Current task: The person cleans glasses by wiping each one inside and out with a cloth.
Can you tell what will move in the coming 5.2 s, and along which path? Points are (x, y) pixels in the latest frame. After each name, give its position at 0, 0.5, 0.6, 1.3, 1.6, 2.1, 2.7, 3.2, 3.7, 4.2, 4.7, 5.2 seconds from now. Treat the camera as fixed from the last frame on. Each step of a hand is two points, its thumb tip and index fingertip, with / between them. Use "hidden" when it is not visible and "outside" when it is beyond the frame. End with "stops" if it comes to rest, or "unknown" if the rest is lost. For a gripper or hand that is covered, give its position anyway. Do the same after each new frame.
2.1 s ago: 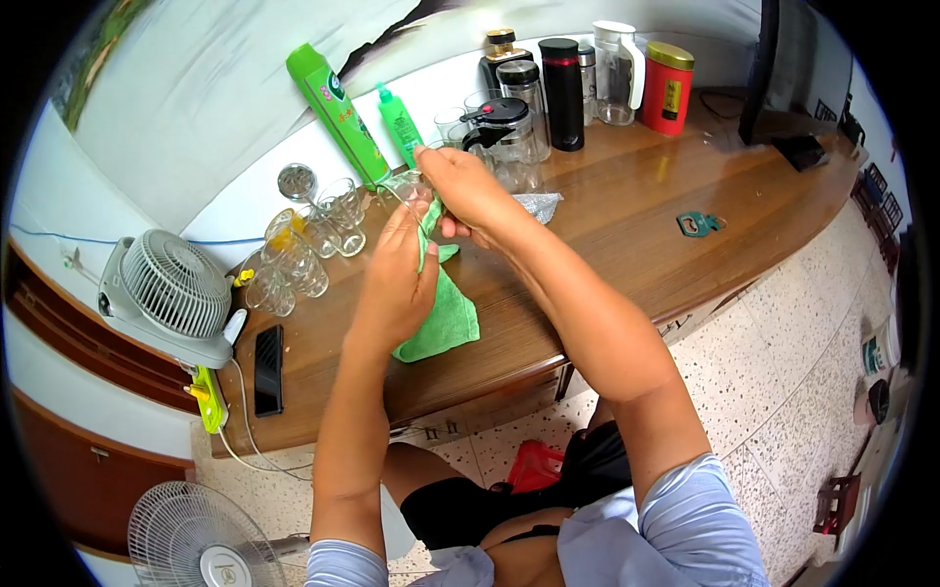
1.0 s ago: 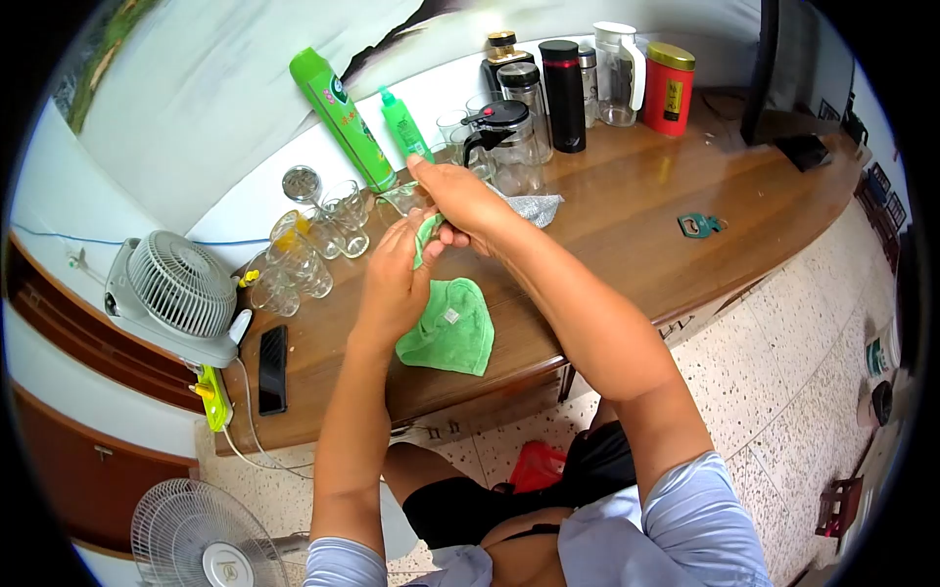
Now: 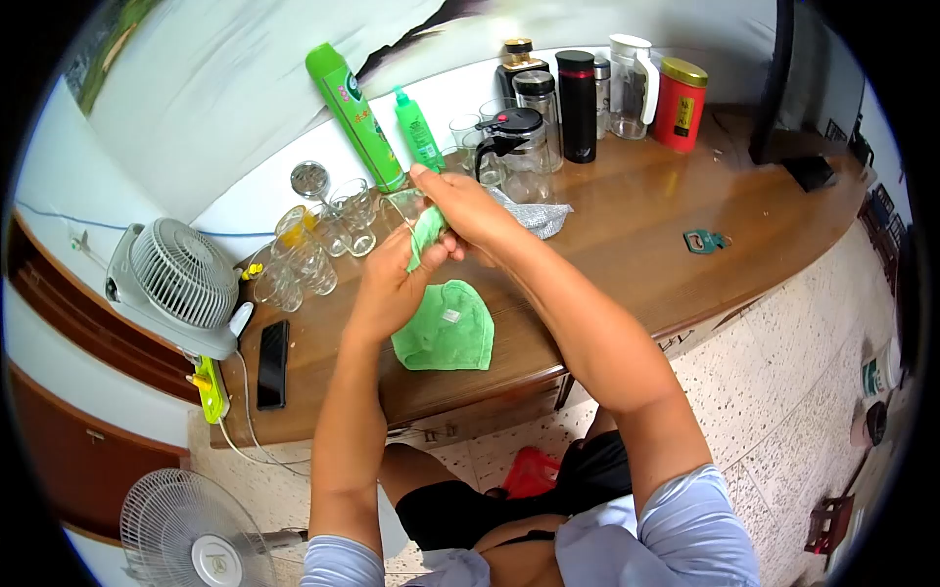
clear drinking glass: (413, 208) (395, 204) (409, 205) (436, 177) (414, 195) (387, 234) (388, 238) (418, 198) (406, 223) (390, 238) (408, 205) (379, 248)
green cloth: (442, 318) (426, 332) (427, 334) (409, 321) (414, 297) (419, 298) (412, 308) (422, 294) (423, 300) (410, 310) (438, 306) (421, 315)
left hand: (446, 247)/(445, 233) (434, 254)/(434, 224) (443, 266)/(442, 232) (397, 224)/(400, 221) (367, 211)/(410, 209) (348, 221)/(376, 198) (327, 219)/(357, 191) (369, 221)/(394, 200) (361, 219)/(386, 199) (319, 221)/(347, 183) (380, 223)/(408, 212) (338, 224)/(369, 194)
right hand: (416, 169)/(423, 207) (398, 176)/(412, 186) (409, 169)/(419, 199) (454, 130)/(447, 153) (420, 152)/(420, 164) (367, 265)/(368, 180) (367, 261)/(375, 207) (387, 208)/(420, 165) (371, 241)/(384, 192) (372, 254)/(388, 206) (377, 225)/(406, 184) (350, 274)/(374, 228)

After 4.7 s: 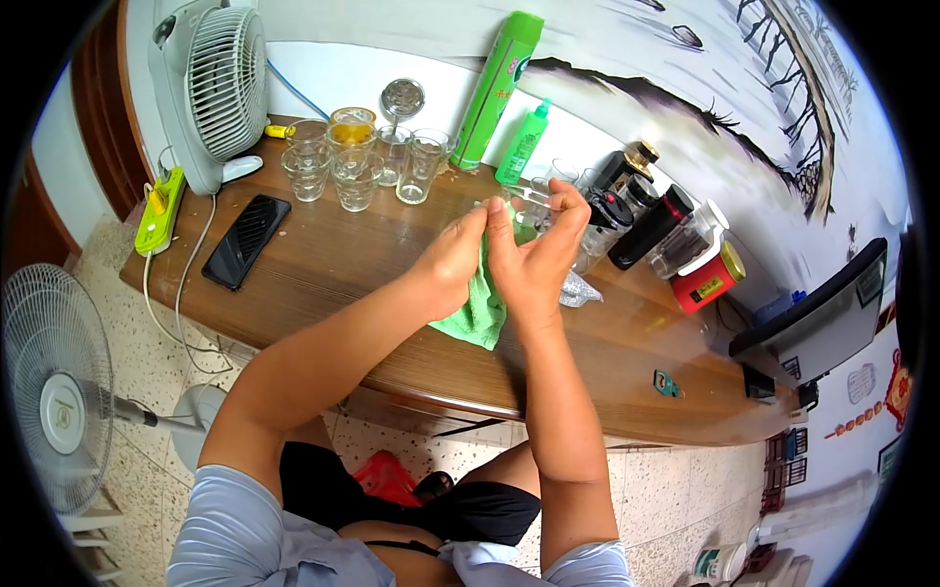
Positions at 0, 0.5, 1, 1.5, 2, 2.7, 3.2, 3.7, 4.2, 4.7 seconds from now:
clear drinking glass: (527, 211) (480, 224) (477, 221) (491, 217) (490, 243) (483, 243) hidden hidden hidden hidden
green cloth: (477, 305) (456, 303) (465, 310) (462, 302) (464, 311) (460, 312) (463, 306) stops
left hand: (486, 202)/(511, 212) (452, 171)/(490, 169) (456, 159)/(499, 186) (470, 169)/(492, 167) (484, 184)/(526, 215) (483, 180)/(514, 194) (475, 183)/(498, 176) (492, 203)/(514, 205) (490, 187)/(510, 181) (491, 185)/(504, 163)
right hand: (494, 205)/(548, 197) (449, 228)/(511, 212) (473, 229)/(506, 198) (488, 217)/(519, 229) (492, 234)/(508, 253) (495, 227)/(502, 246) (500, 218)/(501, 236) (536, 206)/(530, 227) (524, 217)/(520, 232) (522, 215)/(516, 232)

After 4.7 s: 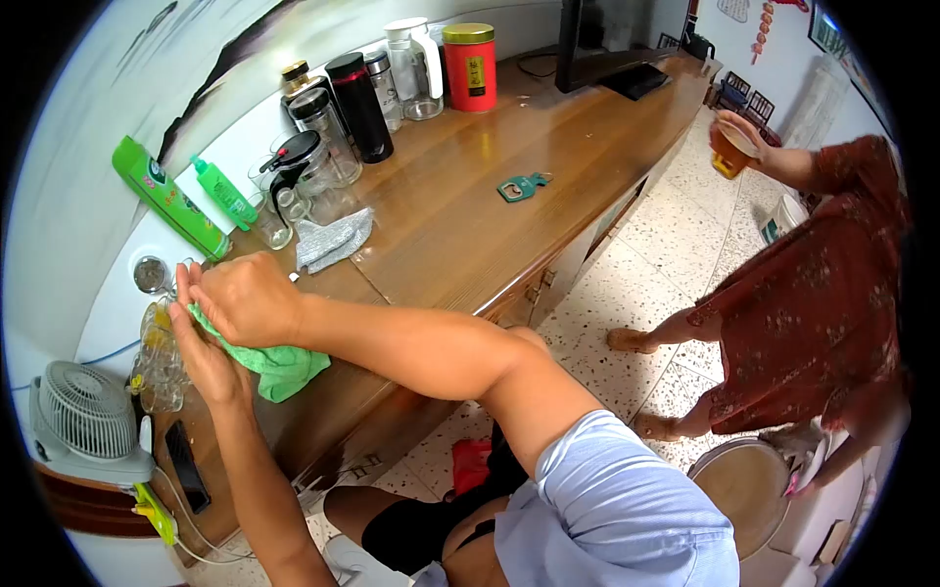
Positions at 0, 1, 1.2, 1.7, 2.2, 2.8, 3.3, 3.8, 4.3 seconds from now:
clear drinking glass: hidden (231, 338) (237, 331) (232, 326) (224, 309) (215, 290) (229, 329) (225, 314) (222, 299)
left hand: (175, 303)/(180, 266) (177, 300)/(223, 275) (191, 298)/(225, 285) (175, 302)/(226, 270) (183, 300)/(216, 271) (202, 296)/(215, 275) (183, 298)/(220, 275) (204, 295)/(213, 271) (188, 297)/(231, 272)
right hand: (197, 296)/(219, 300) (190, 312)/(220, 319) (188, 300)/(223, 306) (193, 299)/(226, 307) (188, 301)/(222, 309) (195, 272)/(226, 283) (191, 308)/(220, 316) (194, 277)/(223, 291) (192, 281)/(220, 292)

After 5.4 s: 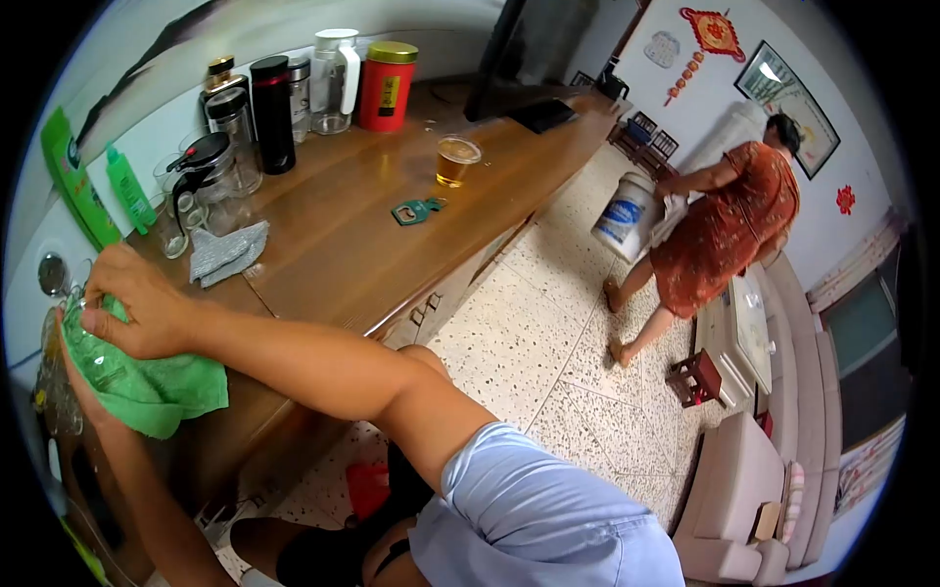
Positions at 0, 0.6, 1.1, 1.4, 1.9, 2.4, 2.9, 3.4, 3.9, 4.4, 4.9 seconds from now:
clear drinking glass: (100, 345) (107, 342) (113, 340) hidden hidden hidden hidden hidden (111, 293) (117, 338) (109, 282)
green cloth: (150, 386) (176, 386) (170, 387) (177, 385) (165, 394) (182, 393) (173, 380) (179, 391) (168, 375) (154, 384) (187, 376)
left hand: (68, 313)/(98, 285) (78, 305)/(91, 272) (82, 308)/(111, 286) (90, 308)/(100, 278) (93, 304)/(119, 275) (98, 305)/(111, 278) (93, 305)/(124, 279) (95, 310)/(113, 284) (92, 304)/(134, 271) (72, 314)/(98, 287) (109, 298)/(136, 280)
right hand: (90, 329)/(103, 306) (102, 307)/(116, 309) (103, 338)/(115, 333) (101, 297)/(115, 302) (91, 333)/(115, 336) (104, 303)/(123, 314) (93, 290)/(116, 301) (94, 324)/(119, 331) (91, 278)/(116, 296) (84, 336)/(120, 344) (96, 279)/(125, 297)

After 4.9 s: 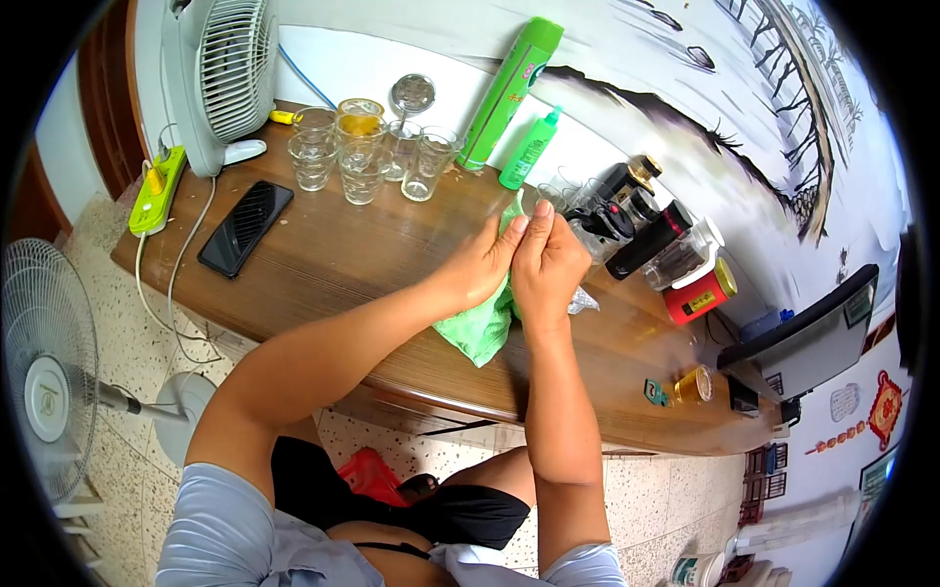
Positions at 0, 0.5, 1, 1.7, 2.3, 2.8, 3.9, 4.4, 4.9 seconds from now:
clear drinking glass: (526, 208) (499, 261) (518, 233) (502, 256) (491, 233) (481, 213) (480, 217) (504, 206) (519, 221)
green cloth: (482, 320) (472, 297) (472, 304) (469, 304) (484, 324) (440, 290) (456, 273) (459, 272) (492, 276)
left hand: (517, 217)/(517, 224) (490, 187)/(513, 213) (497, 187)/(514, 204) (493, 188)/(504, 213) (523, 218)/(525, 215) (440, 139)/(456, 170) (461, 139)/(476, 175) (477, 151)/(493, 188) (517, 202)/(523, 220)
right hand: (542, 205)/(532, 237) (511, 216)/(508, 234) (518, 209)/(523, 233) (524, 215)/(514, 230) (543, 218)/(541, 214) (499, 217)/(518, 210) (511, 202)/(473, 197) (491, 237)/(518, 183) (546, 195)/(515, 208)

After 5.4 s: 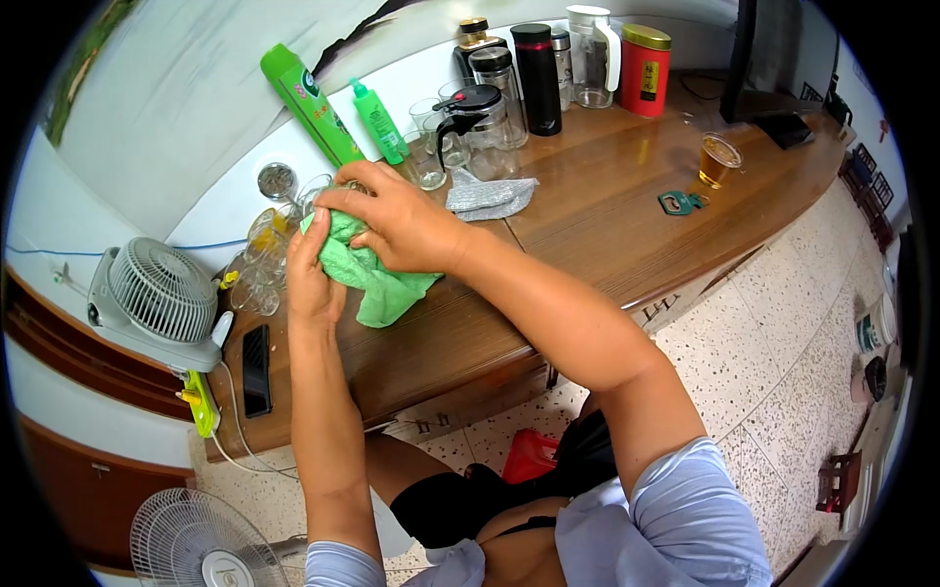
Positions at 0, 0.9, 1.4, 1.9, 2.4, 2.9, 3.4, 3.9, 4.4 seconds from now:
clear drinking glass: (347, 204) (347, 204) (348, 205) (354, 201) (346, 206) (358, 190) (352, 180) (358, 197) (356, 217)
left hand: (310, 209)/(343, 198) (315, 207)/(357, 198) (320, 213)/(344, 201) (343, 216)/(365, 211) (313, 208)/(341, 195) (361, 221)/(369, 208) (343, 214)/(364, 203) (338, 214)/(356, 208) (352, 218)/(350, 209)
right hand: (357, 234)/(319, 199) (357, 234)/(347, 179) (354, 229)/(341, 178) (349, 209)/(358, 198) (363, 228)/(330, 195) (357, 166)/(369, 191) (349, 185)/(361, 165) (354, 176)/(365, 174) (348, 189)/(361, 199)

